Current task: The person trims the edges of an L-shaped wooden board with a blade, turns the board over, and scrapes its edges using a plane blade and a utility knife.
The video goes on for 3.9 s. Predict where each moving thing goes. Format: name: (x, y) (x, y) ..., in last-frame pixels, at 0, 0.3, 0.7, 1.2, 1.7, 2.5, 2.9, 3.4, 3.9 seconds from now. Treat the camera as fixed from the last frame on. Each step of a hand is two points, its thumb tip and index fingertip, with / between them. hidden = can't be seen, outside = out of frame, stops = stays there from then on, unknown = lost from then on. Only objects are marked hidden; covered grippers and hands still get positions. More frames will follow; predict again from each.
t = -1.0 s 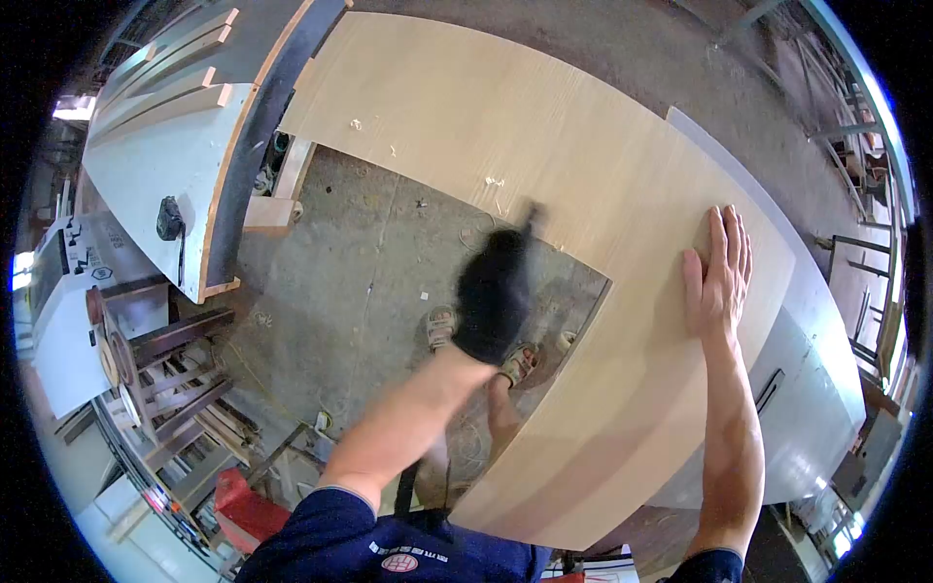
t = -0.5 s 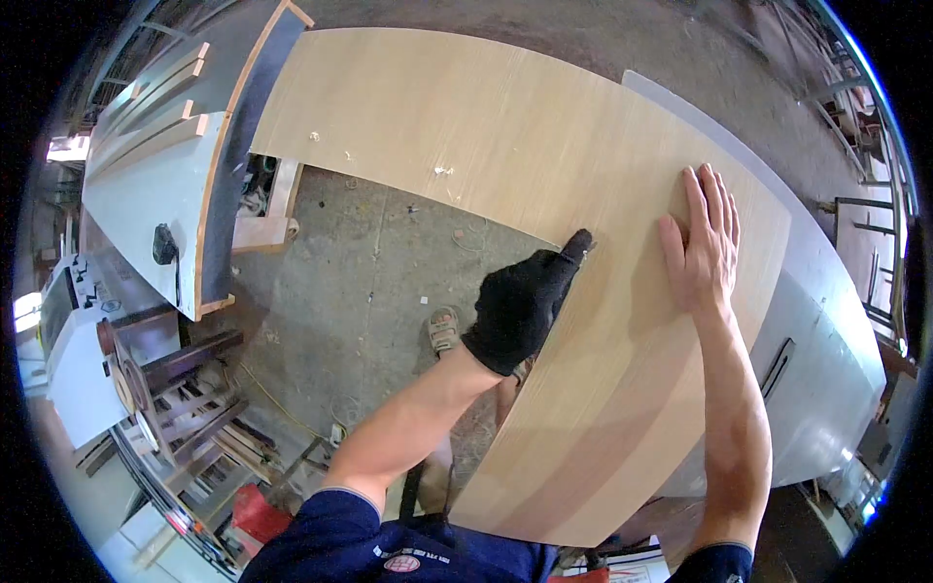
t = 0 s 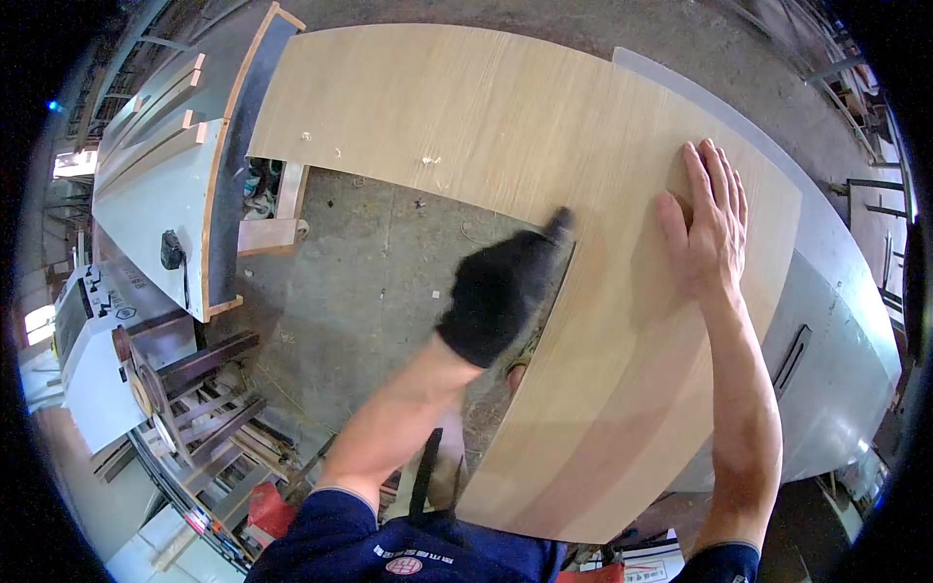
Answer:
black-handled utility knife: (557, 238) (535, 217) (508, 214) (447, 201) (413, 223) (515, 278) (495, 319) (476, 354) (473, 371)
left hand: (538, 257)/(559, 217) (533, 247)/(546, 201) (508, 249)/(515, 197) (431, 232)/(436, 191) (401, 245)/(407, 218) (533, 313)/(567, 306) (524, 331)/(561, 328) (499, 366)/(537, 360) (493, 400)/(522, 389)
right hand: (670, 197)/(695, 147) (671, 196)/(695, 148) (673, 195)/(692, 146) (674, 195)/(691, 145) (686, 201)/(718, 168) (692, 311)/(729, 276) stops

